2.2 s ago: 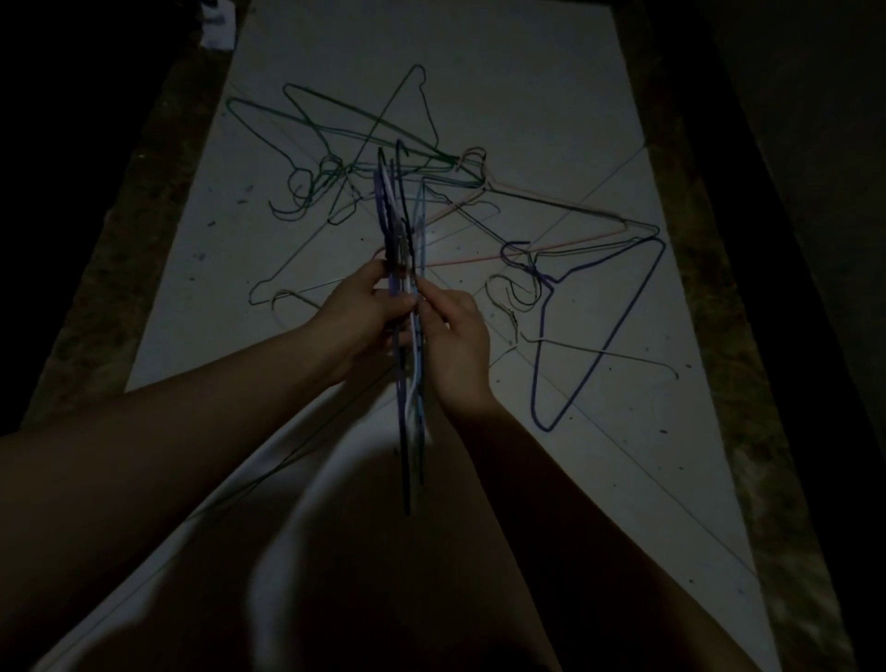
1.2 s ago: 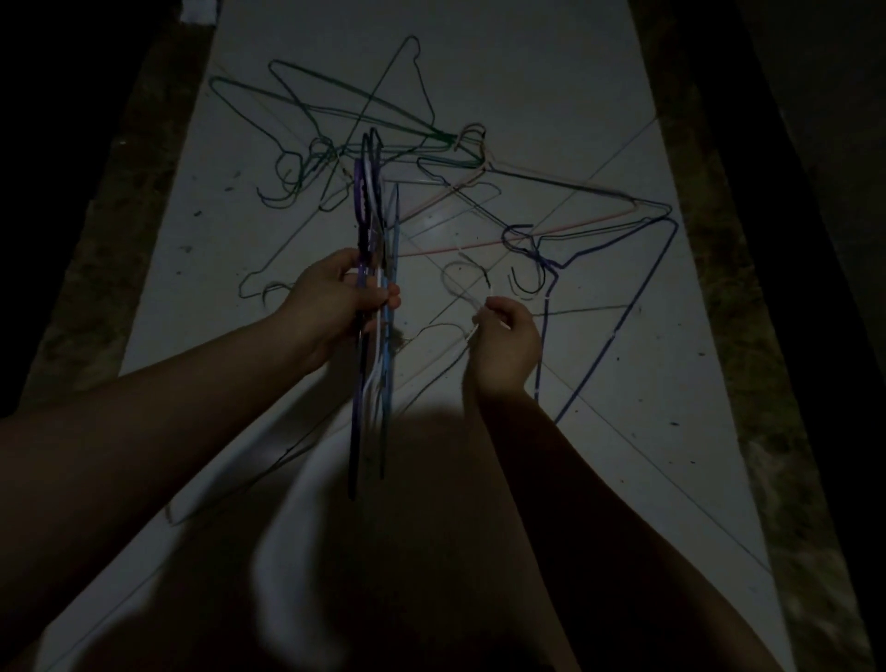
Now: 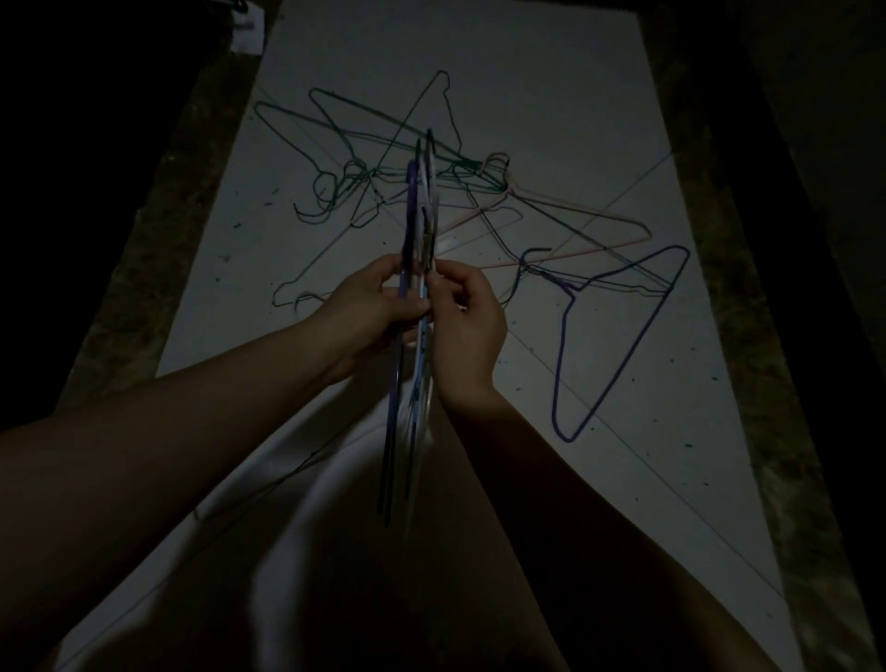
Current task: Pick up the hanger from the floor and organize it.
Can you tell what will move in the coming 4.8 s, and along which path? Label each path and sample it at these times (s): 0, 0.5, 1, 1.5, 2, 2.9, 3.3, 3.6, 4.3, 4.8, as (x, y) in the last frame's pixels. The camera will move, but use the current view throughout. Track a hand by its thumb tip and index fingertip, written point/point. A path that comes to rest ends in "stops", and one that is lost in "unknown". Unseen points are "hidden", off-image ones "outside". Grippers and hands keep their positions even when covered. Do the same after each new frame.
bunch of wire hangers: (414, 319) (417, 317) (395, 317) (390, 319) (379, 293) (366, 289) (371, 293) (394, 312) (401, 323) (410, 326)
dark wire hanger: (547, 249) (547, 249) (547, 249) (552, 248) (556, 259) (491, 261) (429, 285) (394, 304) (432, 317) (481, 322)
left hand: (430, 306)/(433, 273) (445, 309)/(441, 267) (421, 310)/(416, 269) (414, 305)/(413, 269) (410, 281)/(404, 241) (395, 271)/(387, 230) (402, 278)/(394, 233) (424, 291)/(420, 248) (430, 301)/(422, 267) (439, 308)/(433, 272)
right hand: (438, 275)/(433, 266) (455, 272)/(448, 259) (476, 305)/(465, 297) (502, 277)/(500, 268) (510, 215)/(521, 247) (541, 151)/(532, 165) (480, 163)/(473, 166) (432, 162)/(428, 168) (514, 231)/(505, 237) (546, 341)/(557, 351)

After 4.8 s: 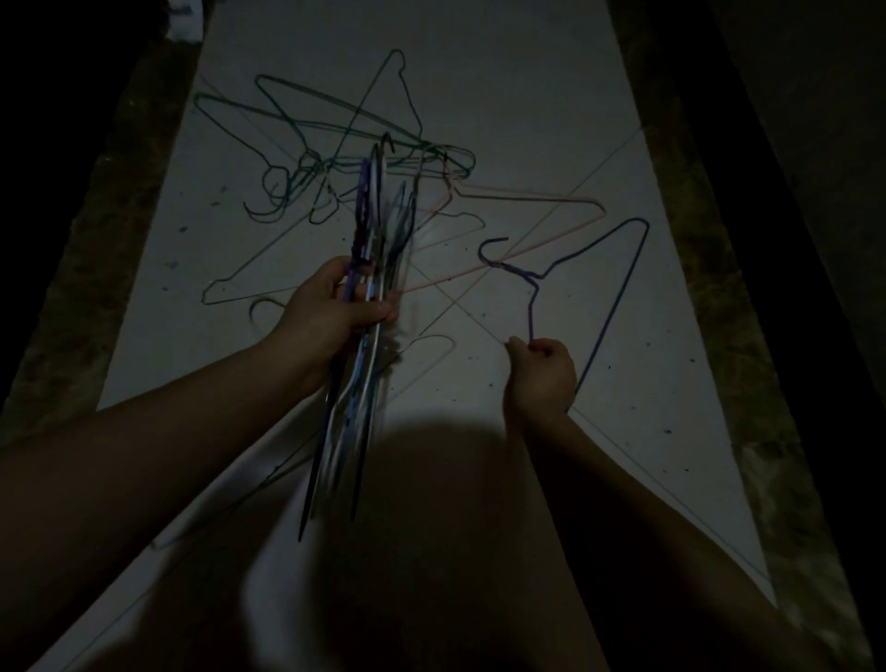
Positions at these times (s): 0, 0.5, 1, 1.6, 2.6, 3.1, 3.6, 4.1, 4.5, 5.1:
bunch of wire hangers: (360, 330) (364, 331) (361, 326) (325, 298) (298, 294) (256, 301) (223, 324) (253, 301) (253, 277) (223, 258)
dark wire hanger: (383, 339) (386, 341) (386, 337) (354, 304) hidden hidden hidden hidden hidden hidden
purple wire hanger: (574, 298) (578, 294) (613, 289) (381, 238) (246, 291) (198, 272) (164, 283) (205, 270) (194, 267) hidden
pink wire hanger: (468, 236) (468, 236) (468, 236) (468, 236) (468, 236) (468, 236) (465, 232) (475, 228) (362, 214) (258, 233)
left hand: (391, 308)/(382, 270) (392, 311)/(385, 276) (390, 302)/(382, 271) (357, 267)/(344, 223) (318, 264)/(297, 236) (279, 279)/(258, 249) (245, 297)/(227, 268) (277, 271)/(258, 244) (274, 235)/(256, 208) (237, 210)/(215, 185)
right hand: (515, 334)/(529, 343) (537, 336)/(539, 359) (567, 324)/(553, 331) (422, 268)/(409, 287) (329, 308)/(304, 314) (362, 267)/(381, 252) (346, 263)/(364, 264) (373, 280)/(406, 250) (319, 294)/(351, 240) (262, 336)/(240, 270)

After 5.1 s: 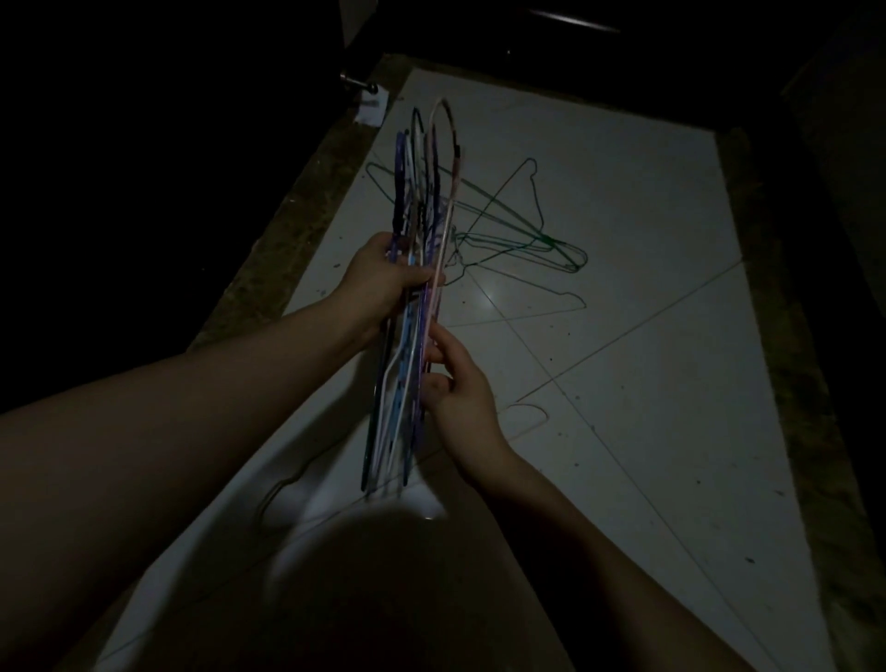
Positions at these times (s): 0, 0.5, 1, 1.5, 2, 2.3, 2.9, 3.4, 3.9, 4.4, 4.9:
bunch of wire hangers: (410, 305) (404, 309) (354, 308) (330, 323) (337, 310) (344, 294) (324, 294) (313, 278) (314, 273) (317, 293) (332, 298)
pink wire hanger: (438, 291) (437, 287) (392, 286) (365, 302) (369, 294) (370, 278) (352, 277) (338, 257) (332, 256) (336, 258) (353, 255)
white wire hanger: (401, 432) (401, 432) (403, 435) (403, 432) (460, 348) (445, 363) (433, 369) (464, 336) (515, 306) (516, 215) (509, 221)
left hand: (433, 272)/(423, 251) (438, 279)/(420, 256) (387, 284)/(370, 249) (360, 299)/(344, 270) (370, 284)/(353, 249) (376, 270)/(358, 238) (354, 268)/(318, 224) (343, 251)/(314, 200) (340, 242)/(311, 197) (344, 251)/(313, 209) (350, 260)/(335, 231)
right hand: (426, 374)/(423, 317) (448, 373)/(447, 344) (473, 401)/(479, 392) (471, 403)/(480, 406) (521, 403)/(517, 398) (491, 411)/(477, 399) (447, 441)/(446, 409) (461, 432)/(470, 380) (539, 378)/(511, 371) (530, 282)/(557, 281) (529, 258)/(543, 272)

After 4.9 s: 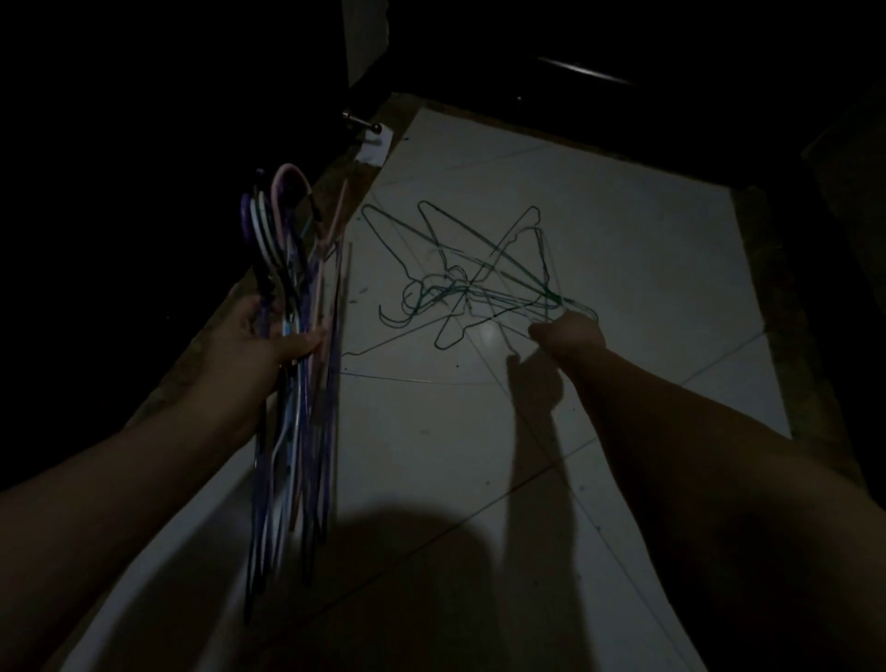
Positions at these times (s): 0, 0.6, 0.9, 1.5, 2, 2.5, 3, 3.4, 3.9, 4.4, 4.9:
bunch of wire hangers: (293, 381) (288, 378) (275, 385) (285, 367) (290, 387) (268, 368) (260, 350) (265, 373) (297, 398) (369, 415) (360, 396)
pink wire hanger: (318, 339) (317, 344) (311, 353) (317, 341) (327, 356) (294, 345) (292, 318) (295, 343) (329, 367) (397, 378) (384, 360)
white wire hanger: (512, 284) (491, 334) (494, 376) (488, 430) (617, 387) (501, 446) (493, 514) (496, 426) (454, 355) (411, 372) (392, 352)
green wire hanger: (508, 274) (512, 285) (513, 299) (501, 329) (501, 329) (465, 340) (454, 349) (468, 332) stops
green wire hanger: (480, 267) (469, 289) (448, 330) (412, 406) (420, 416) (405, 422) (362, 472) (375, 458) stops
green wire hanger: (443, 270) (441, 285) (429, 311) (397, 383) (407, 382) (394, 380) (367, 406) (374, 391) (374, 391) hidden hidden
left hand: (320, 334)/(303, 303) (327, 328)/(293, 270) (316, 341)/(266, 283) (326, 332)/(275, 271) (330, 351)/(311, 308) (301, 336)/(270, 278) (288, 318)/(242, 261) (305, 331)/(251, 267) (341, 352)/(321, 304) (405, 383)/(388, 345) (396, 364)/(377, 318)
right hand: (533, 325)/(548, 339) (529, 403)/(546, 402) (545, 459)/(559, 474) (586, 560)/(596, 549) (642, 464)/(645, 500) (540, 574)/(551, 564) outside/(574, 600) (516, 563)/(551, 513) (438, 459)/(478, 425) (394, 438)/(377, 404) (374, 421)/(345, 422)

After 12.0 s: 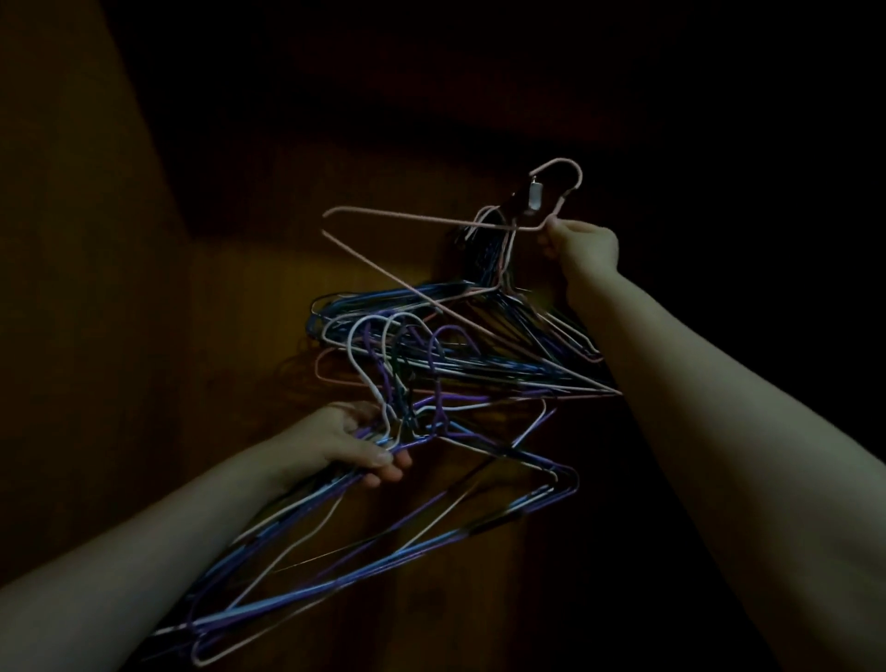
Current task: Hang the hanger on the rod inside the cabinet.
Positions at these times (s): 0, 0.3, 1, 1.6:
bunch of wire hangers: (381, 492) (387, 489) (319, 558) outside
pink wire hanger: (505, 277) (483, 316) (489, 330) (489, 330)
left hand: (395, 488)/(403, 436) (394, 490)/(405, 441) (356, 527)/(355, 481) (350, 650)/(365, 613)
right hand: (545, 218)/(536, 225) (511, 245)/(507, 256) (494, 321)/(496, 313) (387, 568)/(413, 561)

